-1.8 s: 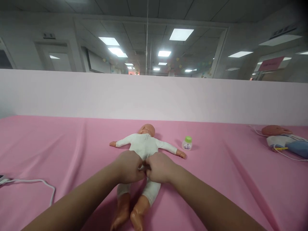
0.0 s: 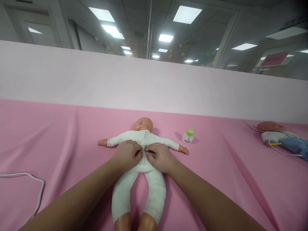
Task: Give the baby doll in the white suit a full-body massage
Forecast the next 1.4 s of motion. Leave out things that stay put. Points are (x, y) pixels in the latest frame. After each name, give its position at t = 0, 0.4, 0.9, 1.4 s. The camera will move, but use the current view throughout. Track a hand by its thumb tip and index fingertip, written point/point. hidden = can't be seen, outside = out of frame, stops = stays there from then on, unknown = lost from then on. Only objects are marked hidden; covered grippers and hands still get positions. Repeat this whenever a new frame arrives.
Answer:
right hand: (148, 154)/(144, 154) (148, 154)/(144, 144) (147, 154)/(145, 141) (147, 154)/(149, 136)

